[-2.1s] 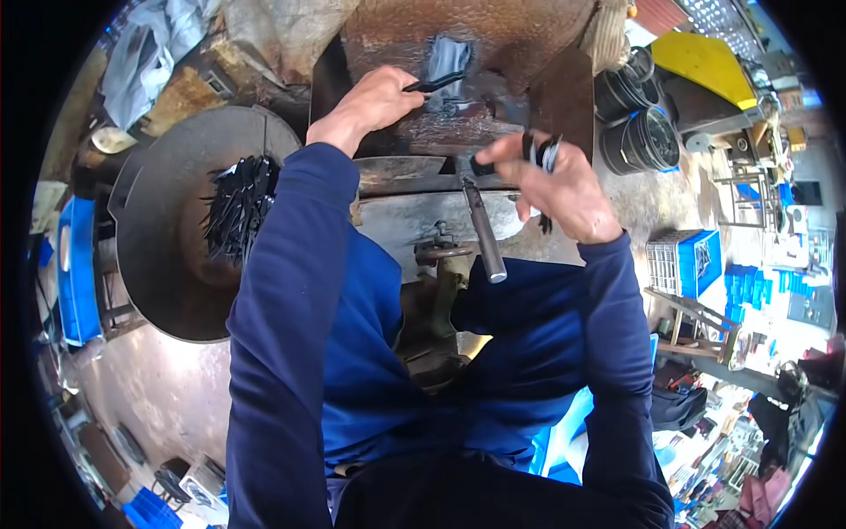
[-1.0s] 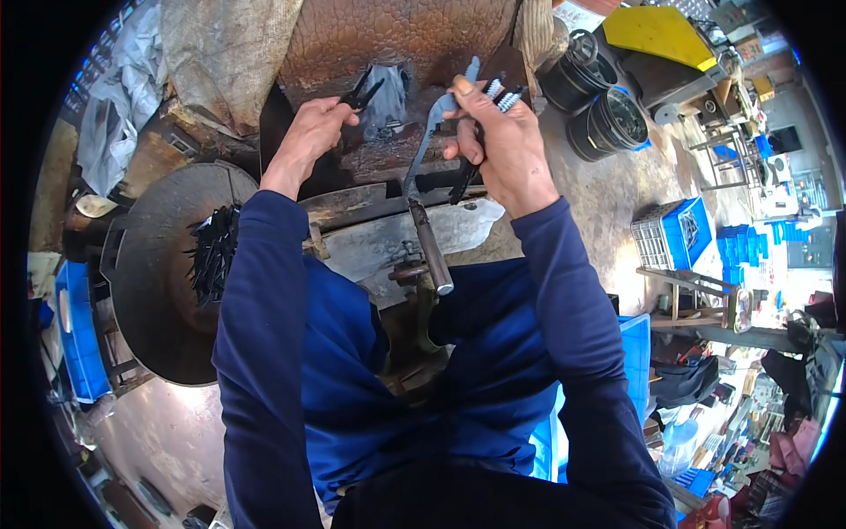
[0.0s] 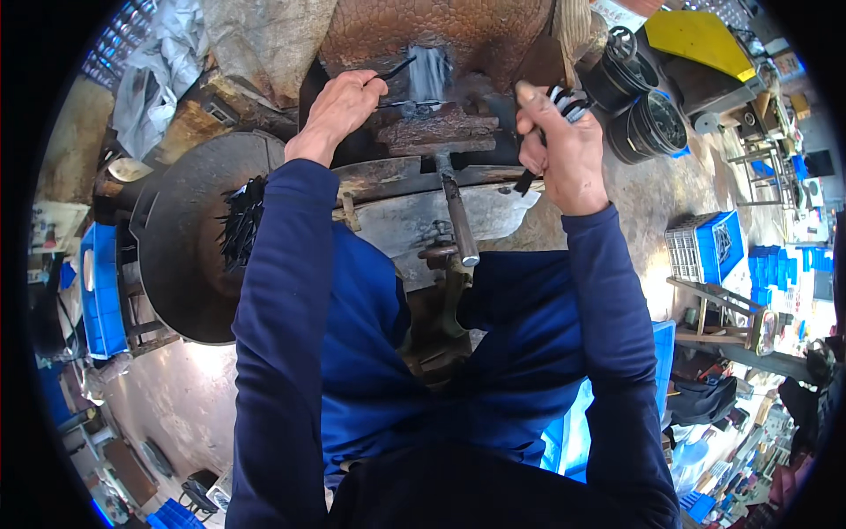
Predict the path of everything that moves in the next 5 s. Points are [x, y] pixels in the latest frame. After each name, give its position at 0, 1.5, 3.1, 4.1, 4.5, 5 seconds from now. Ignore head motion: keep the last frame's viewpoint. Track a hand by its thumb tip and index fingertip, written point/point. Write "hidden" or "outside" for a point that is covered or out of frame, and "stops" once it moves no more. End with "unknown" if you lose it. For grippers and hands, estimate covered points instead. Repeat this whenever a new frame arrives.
hinged metal clamp with lever handle: [444, 161] [434, 63] [437, 72] [435, 65] [436, 66] [441, 81]
bundle of black shear blades: [549, 132] outside [480, 53] [471, 56] [466, 49] [462, 34]
black steel shear blade: [386, 74] hidden hidden [222, 183] [280, 107] outside
gray steel shear blade: hidden hidden hidden [244, 178] [303, 103] outside
left hand: [377, 81]/[374, 86] [424, 30]/[426, 37] [232, 256]/[238, 261] [222, 193]/[241, 193] [281, 116]/[300, 134] outside/[418, 8]
right hand: [529, 95]/[523, 104] outside outside outside/[439, 4] outside/[438, 4] outside/[434, 6]

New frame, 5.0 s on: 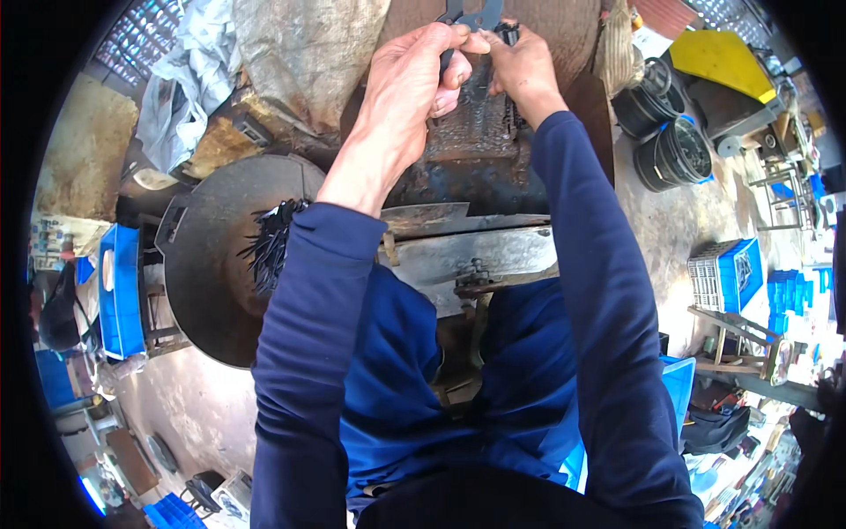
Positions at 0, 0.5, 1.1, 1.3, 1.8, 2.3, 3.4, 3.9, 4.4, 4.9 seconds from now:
hinged metal clamp with lever handle: [486, 119] [490, 112] [488, 77] stops
bundle of black shear blades: [510, 73] [512, 69] [538, 57] [540, 57] [534, 58] [540, 57] [540, 58] stops
black steel shear blade: [449, 26] [435, 58] [468, 60] [473, 59] [472, 56] [473, 57] [478, 57] [471, 62] [476, 61] [480, 62]
gray steel shear blade: [484, 22] [455, 58] [473, 59] [477, 57] [476, 54] [477, 55] [484, 53] [478, 58] [483, 57] [486, 57]
left hand: [453, 31]/[476, 49] [441, 69]/[459, 84] [473, 65]/[486, 70] [475, 67]/[484, 63] [475, 69]/[483, 59] [476, 71]/[481, 55] [480, 72]/[486, 69] [469, 69]/[434, 61] [472, 67]/[452, 62] [471, 69]/[443, 68]
right hand: [475, 33]/[482, 39] [481, 31]/[483, 37] [499, 29]/[502, 43] [510, 28]/[505, 29] [500, 25]/[502, 39] [502, 31]/[506, 36] [505, 31]/[517, 37] [508, 37]/[511, 38] [509, 38]/[513, 37] [511, 40]/[518, 35]

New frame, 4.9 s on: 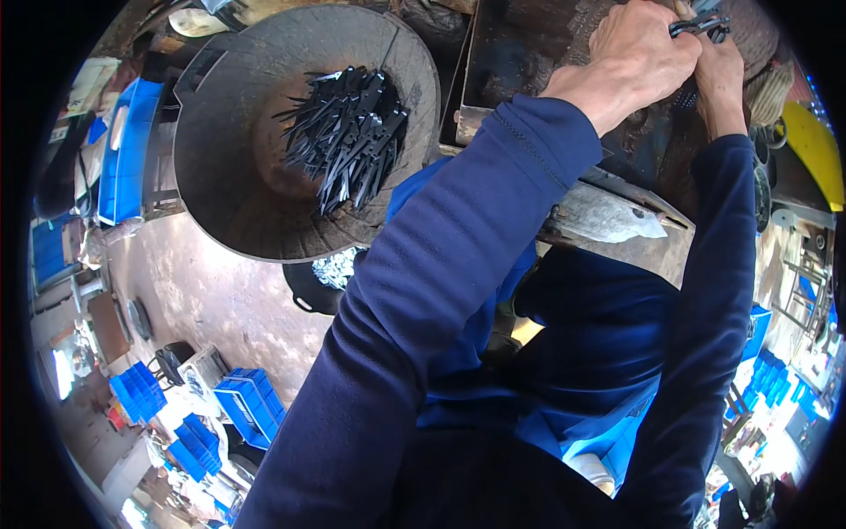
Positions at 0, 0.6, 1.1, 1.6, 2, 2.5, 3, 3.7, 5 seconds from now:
hinged metal clamp with lever handle: [661, 33] [660, 31] [661, 32] [663, 33] [661, 34] [659, 34] [658, 36] [658, 36] [661, 94]
bundle of black shear blades: [705, 60] [704, 59] [705, 59] [706, 61] [704, 61] [703, 61] [702, 62] [701, 63] [709, 160]
black steel shear blade: [682, 26] [684, 27] [686, 28] [686, 28] [687, 29] [688, 29] [687, 32] [688, 33] outside
gray steel shear blade: [691, 28] [694, 28] [695, 29] [696, 30] [696, 31] [696, 32] [695, 33] [696, 34] outside
left hand: [672, 27]/[636, 5] [692, 36]/[674, 26] [696, 39]/[678, 30] unknown
right hand: [690, 21]/[692, 19] [690, 24]/[689, 18] [692, 28]/[692, 23] [696, 32]/[696, 25] [691, 29]/[695, 16] [691, 30]/[697, 16] [687, 31]/[694, 13] [686, 33]/[694, 15] [675, 109]/[673, 98]

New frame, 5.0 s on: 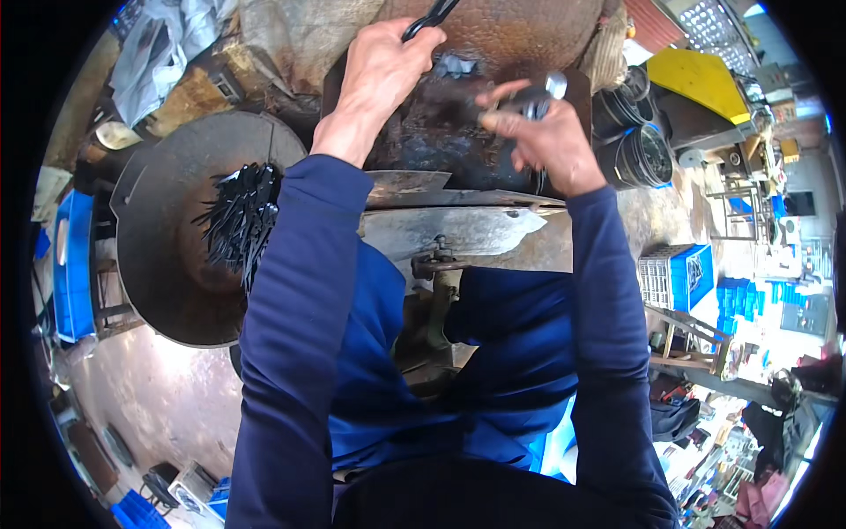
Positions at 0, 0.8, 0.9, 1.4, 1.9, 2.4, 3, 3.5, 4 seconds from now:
hinged metal clamp with lever handle: [478, 106] [475, 186] stops
bundle of black shear blades: [539, 139] [584, 153] [584, 151] [538, 130] [542, 141] [554, 149] [540, 116] [546, 148] [570, 161]
gray steel shear blade: hidden [451, 117] [451, 117] [483, 83] [487, 102] [529, 105] hidden hidden hidden
black steel shear blade: [423, 22] [417, 101] [421, 90] [480, 69] [420, 96] [421, 107] [447, 67] [520, 88] [520, 73]
gray steel shear blade: [431, 21] [424, 106] [427, 94] [490, 72] [428, 105] [437, 110] hidden hidden hidden
left hand: [440, 32]/[435, 37] [417, 112]/[411, 110] [420, 101]/[415, 100] [490, 82]/[489, 92] [417, 102]/[419, 110] [426, 110]/[423, 104] [469, 56]/[489, 54] [546, 81]/[542, 82] [580, 109]/[576, 96]
right hand: [491, 112]/[492, 103] [569, 107]/[564, 110] [585, 97]/[577, 101] [530, 76]/[523, 80] [537, 85]/[525, 94] [584, 92]/[566, 99] [567, 69]/[553, 82] [500, 145]/[497, 134] [572, 215]/[556, 208]

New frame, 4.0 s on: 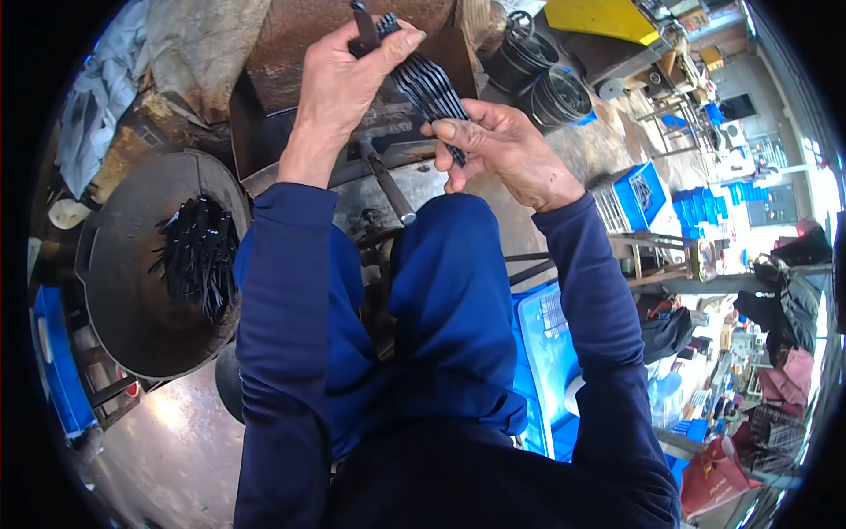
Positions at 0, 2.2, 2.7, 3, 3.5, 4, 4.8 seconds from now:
bundle of black shear blades: [426, 87] [605, 408] [609, 379] [575, 346] [541, 342] [554, 341] [574, 328]
black steel shear blade: [365, 37] hidden hidden hidden hidden hidden [322, 102]
right hand: [439, 127]/[431, 131] [604, 417]/[603, 424] [605, 389]/[594, 393] [575, 349]/[565, 351] [554, 329]/[542, 340] [558, 332]/[569, 342] [600, 305]/[601, 297]

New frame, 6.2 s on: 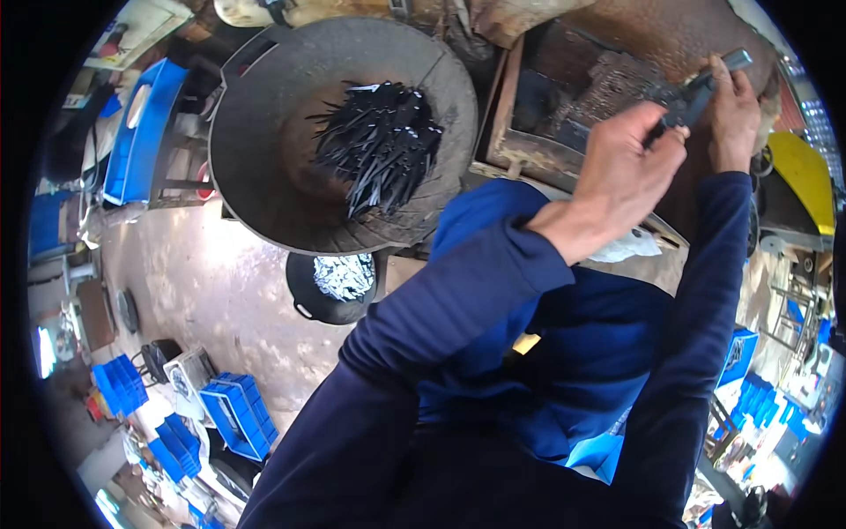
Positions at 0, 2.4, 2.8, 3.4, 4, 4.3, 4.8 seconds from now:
black steel shear blade: [671, 116] hidden hidden [270, 154] hidden hidden hidden
dark steel shear blade: hidden hidden hidden [311, 168] [397, 163] [397, 163] hidden
left hand: [677, 132]/[681, 144] [343, 200]/[341, 196] [324, 203]/[323, 197] [272, 176]/[273, 178] [353, 176]/[354, 179] [366, 162]/[364, 156] [396, 155]/[392, 139]

